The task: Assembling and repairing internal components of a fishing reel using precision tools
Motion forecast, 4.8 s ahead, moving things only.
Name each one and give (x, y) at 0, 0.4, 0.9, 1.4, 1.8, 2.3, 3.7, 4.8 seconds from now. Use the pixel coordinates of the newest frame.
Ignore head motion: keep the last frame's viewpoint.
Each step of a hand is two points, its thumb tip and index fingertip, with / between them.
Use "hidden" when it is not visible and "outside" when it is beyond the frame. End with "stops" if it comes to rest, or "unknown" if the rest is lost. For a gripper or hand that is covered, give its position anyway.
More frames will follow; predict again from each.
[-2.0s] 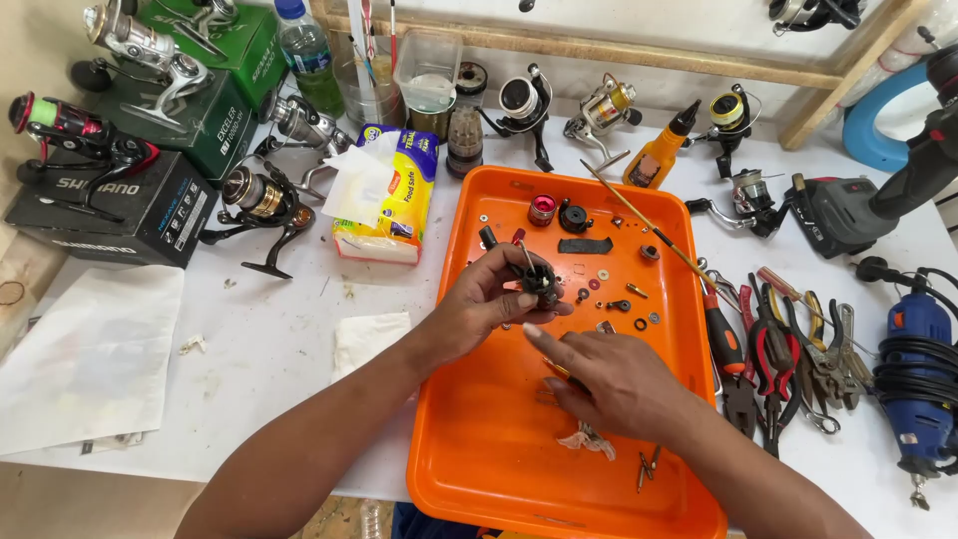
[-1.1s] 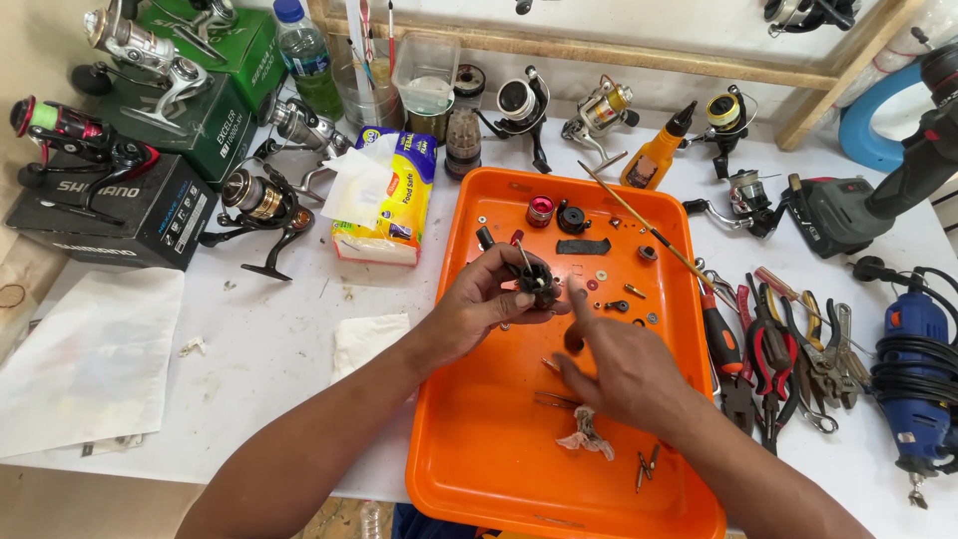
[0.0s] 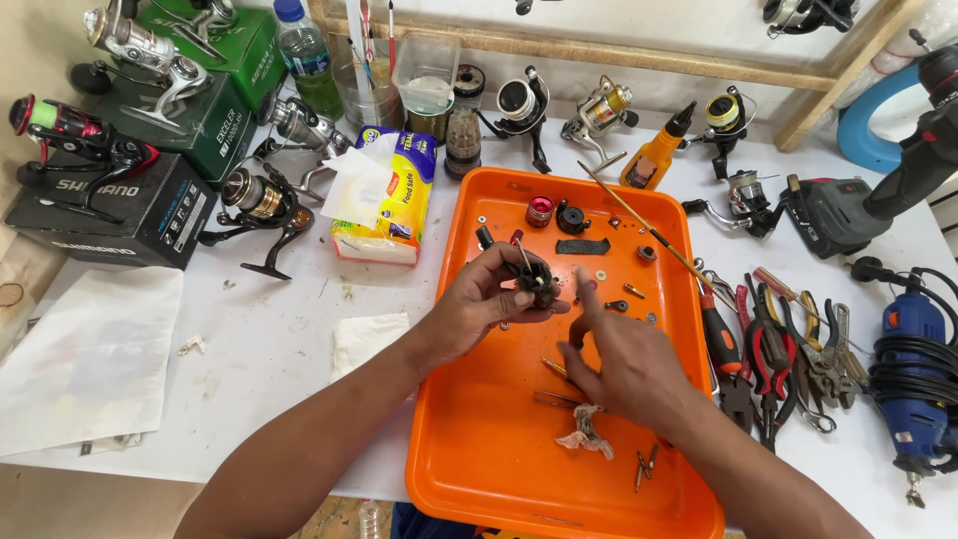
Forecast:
right hand: (562, 348)/(576, 276) (559, 352)/(568, 281) (563, 355)/(577, 272) (549, 373)/(530, 313) (551, 372)/(540, 311) (552, 383)/(525, 334) (551, 378)/(534, 317) (552, 376)/(525, 321)

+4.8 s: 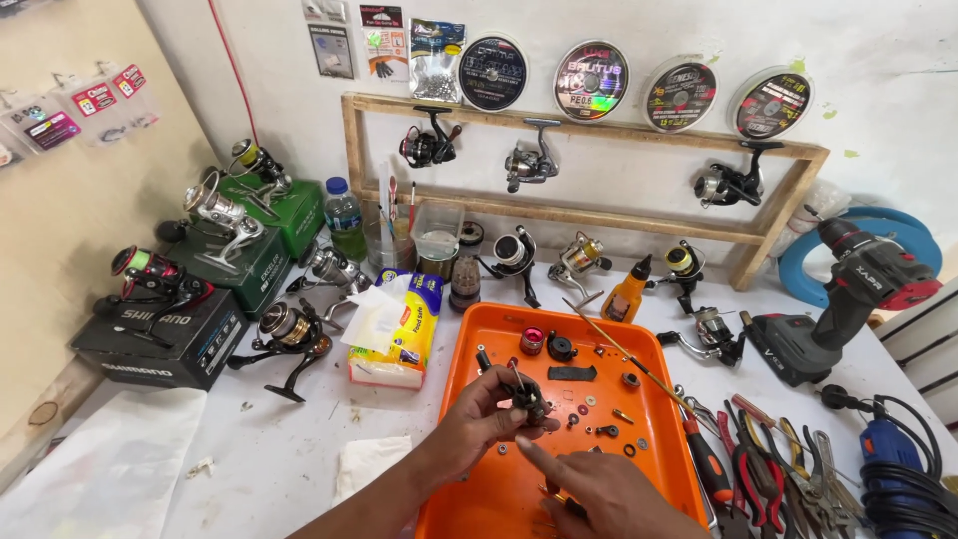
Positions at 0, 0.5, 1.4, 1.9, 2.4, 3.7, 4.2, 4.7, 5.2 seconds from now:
dark fishing reel body: (530, 404) (529, 398) (527, 396) (530, 402) (521, 407) (483, 412) (476, 414) stops
black and gold screwdriver: (572, 506) (572, 506) (572, 506) (572, 506) (572, 506) (572, 506) (572, 506) (566, 487) (572, 469)
left hand: (524, 411)/(523, 393) (524, 413)/(525, 394) (523, 410)/(524, 389) (526, 410)/(533, 385) (515, 419)/(536, 387) (466, 360)/(521, 391) (452, 364)/(521, 374) (459, 380)/(520, 363) (440, 367)/(520, 371)
right hand: (547, 497)/(520, 438) (546, 494)/(533, 420) (547, 482)/(544, 408) (559, 466)/(560, 392) (578, 448)/(578, 430) outside (572, 517)/(559, 479) (583, 515)/(591, 498) (582, 505)/(595, 492)

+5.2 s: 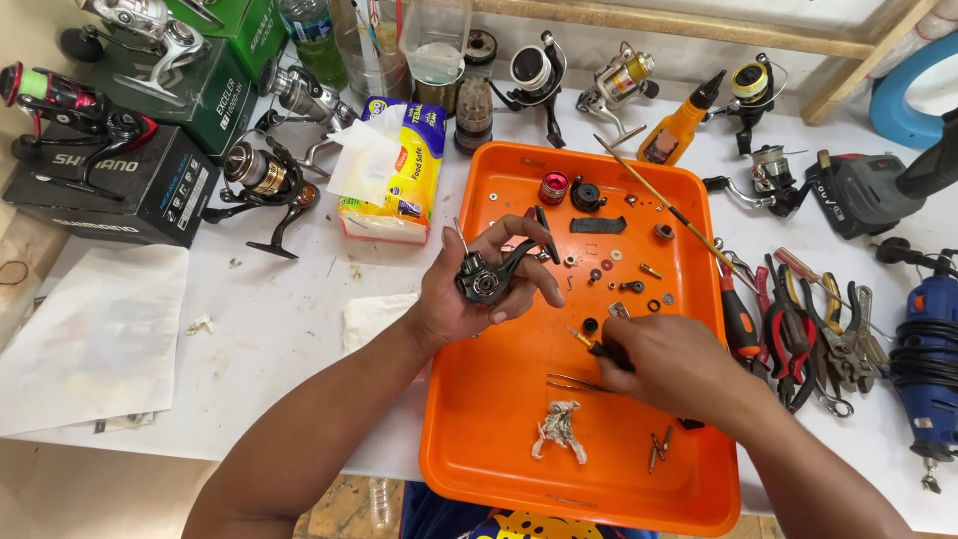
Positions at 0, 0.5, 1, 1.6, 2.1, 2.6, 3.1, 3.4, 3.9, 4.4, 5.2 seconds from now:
dark fishing reel body: (484, 280) (486, 285) (492, 290) (498, 303) (505, 302) (516, 318) (519, 325) (519, 324) (519, 325) (520, 309) (503, 310)
black and gold screwdriver: (608, 353) (629, 298) (574, 313) (570, 317) (577, 323) (589, 332) (576, 336) (574, 334) (572, 333) (572, 322) (622, 264)
left hand: (442, 227)/(542, 231) (458, 240)/(549, 256) (450, 243)/(558, 247) (463, 261)/(566, 265) (517, 336)/(568, 270) (571, 352)/(579, 290) (573, 359)/(572, 286) (572, 358)/(571, 283) (574, 355)/(573, 284) (570, 354)/(565, 263) (455, 257)/(575, 279)
right hand: (601, 368)/(615, 354) (631, 310)/(630, 294) (578, 320)/(562, 300) (569, 320)/(559, 298) (576, 326)/(564, 314) (573, 337)/(557, 314) (574, 339)/(556, 321) (572, 336)/(554, 320) (574, 335)/(549, 318) (576, 326)/(554, 305) (614, 269)/(608, 254)

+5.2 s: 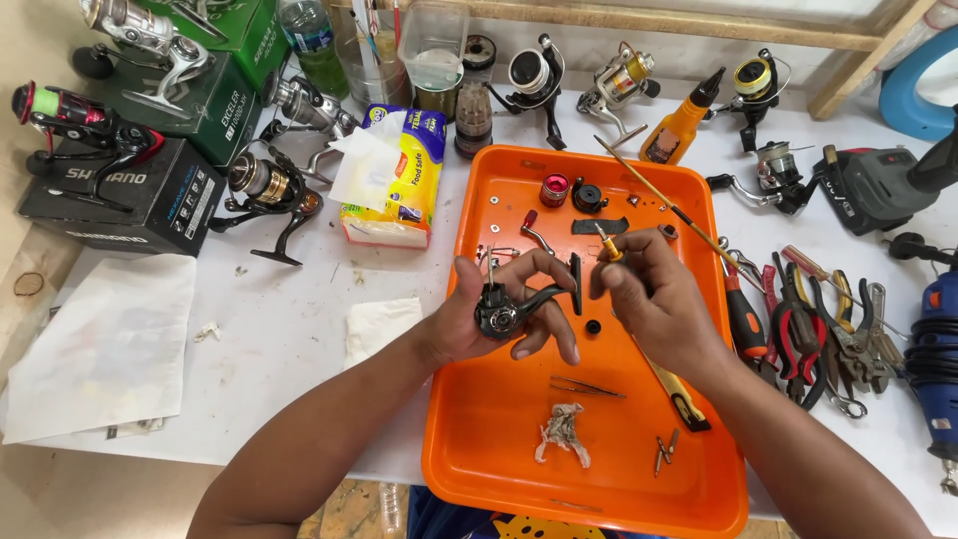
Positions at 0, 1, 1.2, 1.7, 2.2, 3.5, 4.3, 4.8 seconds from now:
dark fishing reel body: (500, 313) (507, 281) (507, 277) (516, 262) (515, 261) (509, 268) (512, 272) (516, 274)
black and gold screwdriver: (620, 265) (607, 283) (580, 315) (587, 292) (576, 321) (577, 317) (585, 326) (590, 327)
left hand: (451, 262)/(572, 281) (473, 225)/(543, 233) (473, 228)/(543, 237) (503, 241)/(531, 217) (496, 227)/(533, 224) (513, 262)/(522, 224) (528, 277)/(532, 231) (529, 285)/(533, 238)
right hand: (613, 270)/(607, 256) (597, 302)/(586, 255) (575, 330)/(571, 291) (586, 303)/(569, 275) (584, 326)/(560, 307) (570, 326)/(559, 299) (590, 309)/(563, 319) (587, 315)/(565, 328)

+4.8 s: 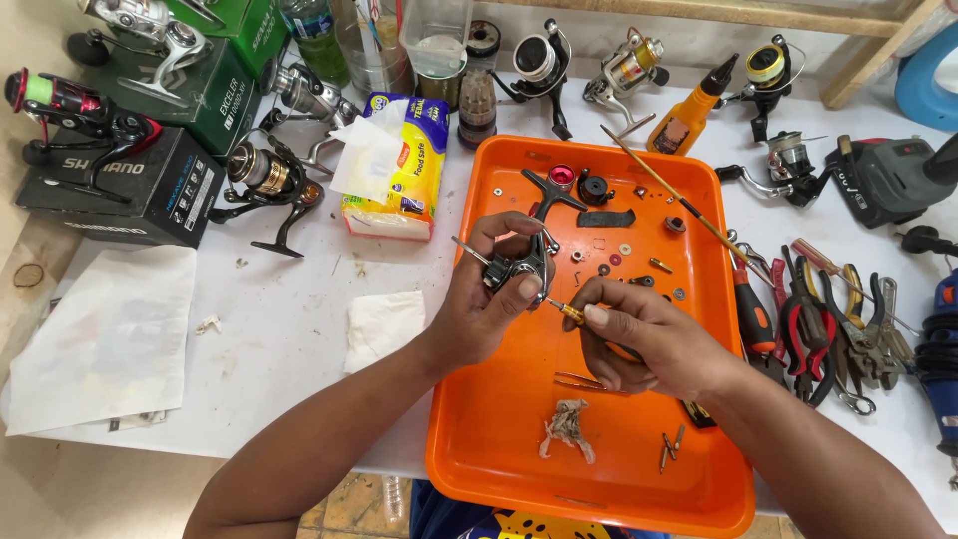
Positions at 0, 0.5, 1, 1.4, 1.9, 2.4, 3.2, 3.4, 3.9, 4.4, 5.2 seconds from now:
black and gold screwdriver: (594, 323) (579, 308) (592, 313) (579, 307) (601, 319) (601, 315) (590, 304) (590, 306) (604, 314) stops
right hand: (591, 311)/(569, 324) (583, 310)/(572, 298) (597, 312)/(570, 307) (594, 305)/(575, 301) (599, 330)/(582, 299) (608, 308)/(579, 302) (604, 306)/(582, 298) (594, 299)/(577, 293) (582, 315)/(574, 298) (592, 319)/(577, 290) (592, 320)/(579, 280)

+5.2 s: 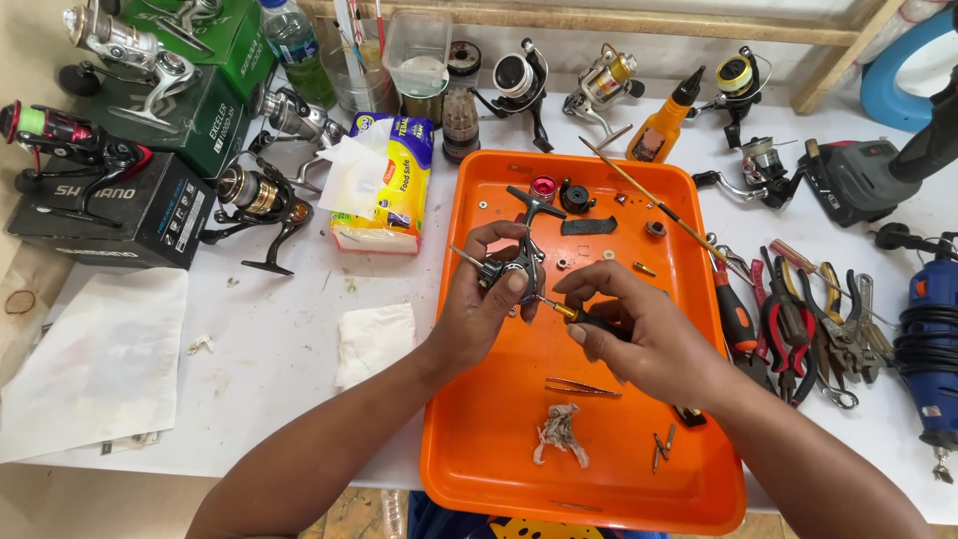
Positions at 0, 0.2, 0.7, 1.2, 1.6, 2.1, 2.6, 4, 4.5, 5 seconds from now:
black and gold screwdriver: (593, 320) (584, 317) (592, 318) (585, 315) (584, 316) (584, 307) (587, 310) (592, 312) (575, 308) (580, 307)
right hand: (576, 325)/(562, 286) (575, 319)/(566, 301) (575, 327)/(566, 292) (582, 309)/(569, 307) (564, 325)/(563, 296) (567, 315)/(551, 290) (570, 322)/(561, 293) (584, 305)/(574, 308) (566, 307)/(569, 306) (567, 312)/(574, 298)

